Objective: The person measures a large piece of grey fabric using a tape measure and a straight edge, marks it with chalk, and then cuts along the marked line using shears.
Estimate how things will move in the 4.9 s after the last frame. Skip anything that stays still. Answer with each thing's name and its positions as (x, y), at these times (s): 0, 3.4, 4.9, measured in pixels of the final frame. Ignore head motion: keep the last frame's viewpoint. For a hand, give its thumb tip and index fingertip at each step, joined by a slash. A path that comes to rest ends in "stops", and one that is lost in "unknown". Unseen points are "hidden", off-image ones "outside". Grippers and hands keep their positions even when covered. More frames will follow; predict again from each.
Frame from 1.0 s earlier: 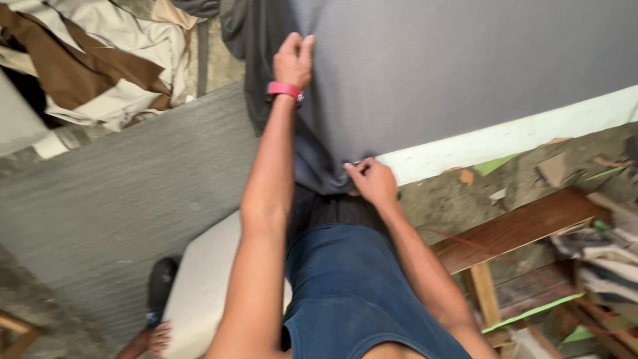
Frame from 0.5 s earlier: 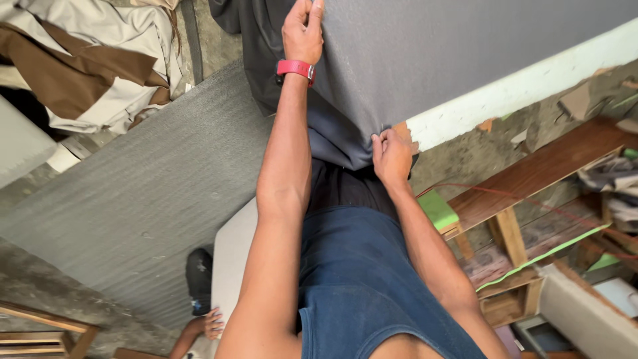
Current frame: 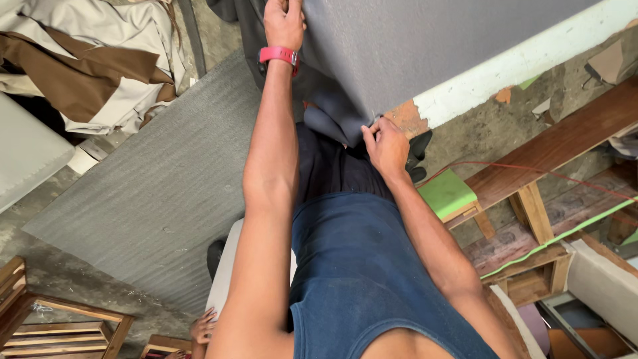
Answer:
large grey fabric: (429, 45) outside outside
yellow chalk: hidden (393, 132) outside
left hand: outside/(298, 9) outside (417, 88)/(392, 104)
right hand: (362, 128)/(374, 134) (377, 131)/(389, 97) outside

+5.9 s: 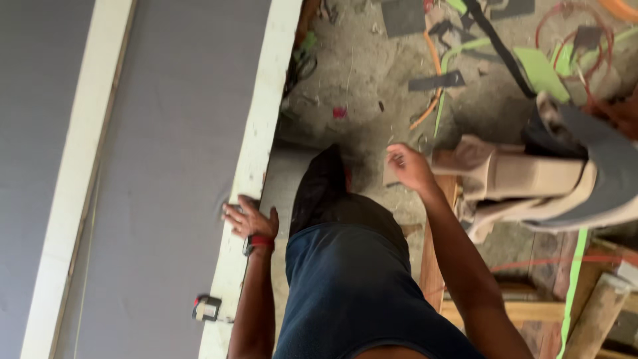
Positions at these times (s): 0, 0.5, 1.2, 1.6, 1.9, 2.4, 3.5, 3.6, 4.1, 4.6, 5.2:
red and black tape measure: (206, 308) (206, 308) hidden hidden hidden hidden (197, 309) (195, 312) (235, 336) (221, 317) (209, 223)
left hand: (273, 207)/(236, 193) (274, 199)/(235, 196) (314, 40)/(294, 59) (356, 27)/(351, 45) (377, 69)/(383, 78) (434, 148)/(436, 143) (209, 304)/(194, 316) (206, 305)/(188, 320) (237, 342)/(224, 321) (229, 292)/(238, 288) (208, 201)/(218, 209)
right hand: (390, 162)/(390, 149) (372, 70)/(372, 67) outside outside (337, 6)/(324, 18) (295, 100)/(272, 95) (280, 185)/(274, 185) (274, 216)/(272, 209) (236, 322)/(240, 319) (249, 113)/(249, 117) outside/(260, 5)

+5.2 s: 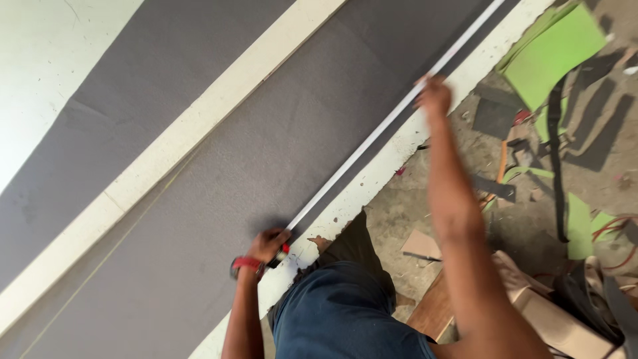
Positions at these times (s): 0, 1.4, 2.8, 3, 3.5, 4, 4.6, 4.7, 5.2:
red and black tape measure: (279, 251) (240, 275) outside outside outside outside outside outside outside
left hand: (288, 231)/(288, 238) (243, 262)/(248, 267) outside outside outside outside outside outside outside
right hand: (428, 73)/(417, 85) (403, 84)/(413, 77) outside outside outside outside outside outside outside

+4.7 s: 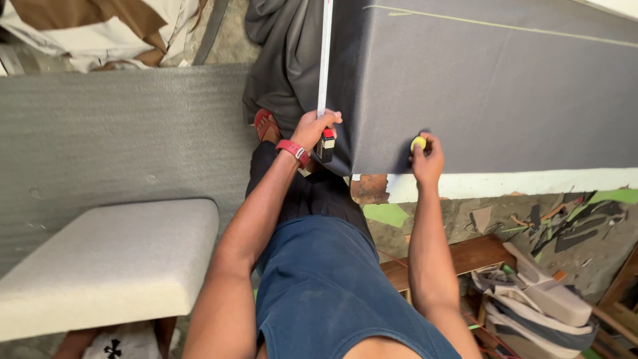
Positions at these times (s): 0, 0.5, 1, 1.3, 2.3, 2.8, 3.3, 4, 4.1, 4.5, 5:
large grey fabric: (469, 85) (469, 85) (445, 83) (429, 82) hidden hidden (441, 60) (428, 90) (425, 98) (437, 128) (571, 48)
red and black tape measure: (326, 144) (372, 147) (333, 148) (270, 146) (297, 158) (289, 169) (248, 168) (237, 171) (242, 181) (284, 212) (360, 220)
yellow chalk: (419, 144) (433, 127) hidden hidden hidden hidden hidden hidden hidden hidden hidden
left hand: (338, 115)/(339, 123) (351, 117)/(347, 124) (327, 141)/(329, 152) (288, 151)/(293, 160) (284, 157)/(288, 170) (272, 163)/(276, 175) (247, 162)/(252, 174) (242, 165)/(244, 178) (244, 169)/(247, 182) (272, 183)/(274, 192) (344, 175)/(340, 180)
right hand: (416, 145)/(419, 137) (429, 123)/(430, 118) unknown

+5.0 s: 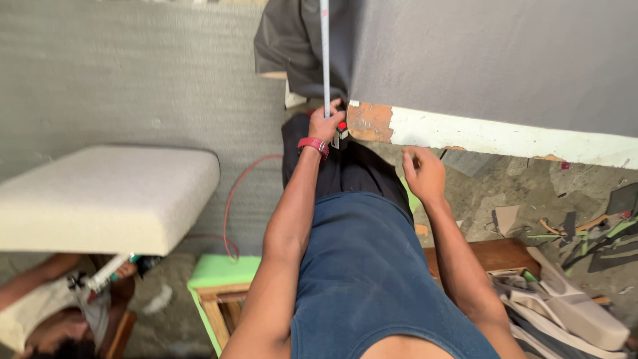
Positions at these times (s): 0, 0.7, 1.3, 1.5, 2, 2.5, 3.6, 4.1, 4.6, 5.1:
large grey fabric: (469, 60) (469, 60) (469, 60) (469, 60) (469, 60) (469, 60) (469, 60) (469, 60) (469, 60) (413, 82)
red and black tape measure: (341, 132) (350, 180) (633, 249) outside outside outside outside hidden hidden hidden
yellow chalk: hidden (446, 94) (433, 84) stops
black-handled shears: hidden hidden hidden hidden hidden outside outside (521, 256) (389, 133) (330, 142)
left hand: (342, 113)/(337, 120) (340, 133)/(338, 137) (515, 180)/(517, 175) (568, 191)/(561, 191) outside outside outside (489, 227)/(493, 224) (383, 104)/(383, 101) (334, 104)/(333, 100)
right hand: (404, 156)/(404, 153) (444, 99)/(456, 85) (505, 199)/(511, 191) (549, 220)/(551, 215) (547, 232)/(540, 230) outside outside (566, 272)/(562, 267) (393, 171)/(389, 137) (317, 175)/(323, 166)

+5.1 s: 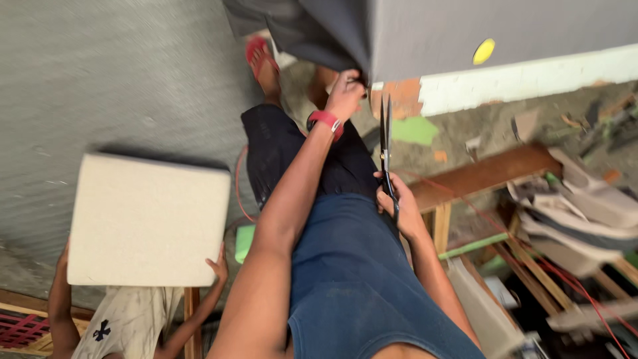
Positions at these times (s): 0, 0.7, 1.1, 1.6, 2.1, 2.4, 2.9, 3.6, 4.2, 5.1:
large grey fabric: (449, 35) (416, 52) (416, 49) (415, 56) (412, 54) (410, 49) (419, 40) (433, 18) outside outside
black-handled shears: (386, 158) (367, 153) (371, 129) (373, 117) (373, 108) (375, 94) (376, 80) (380, 45) (382, 8) outside
left hand: (363, 86)/(358, 77) (356, 97)/(349, 83) (352, 103)/(347, 88) (351, 103)/(345, 90) (348, 101)/(341, 89) (348, 102)/(340, 91) (344, 104)/(335, 93) (335, 101)/(327, 89) (330, 98)/(324, 82) (325, 99)/(318, 84)
right hand: (378, 194)/(377, 176) (354, 184)/(358, 170) (361, 160)/(360, 144) (363, 149)/(360, 137) (364, 141)/(361, 129) (364, 129)/(362, 118) (363, 118)/(362, 106) (372, 79)/(368, 76) (377, 50)/(372, 51) outside

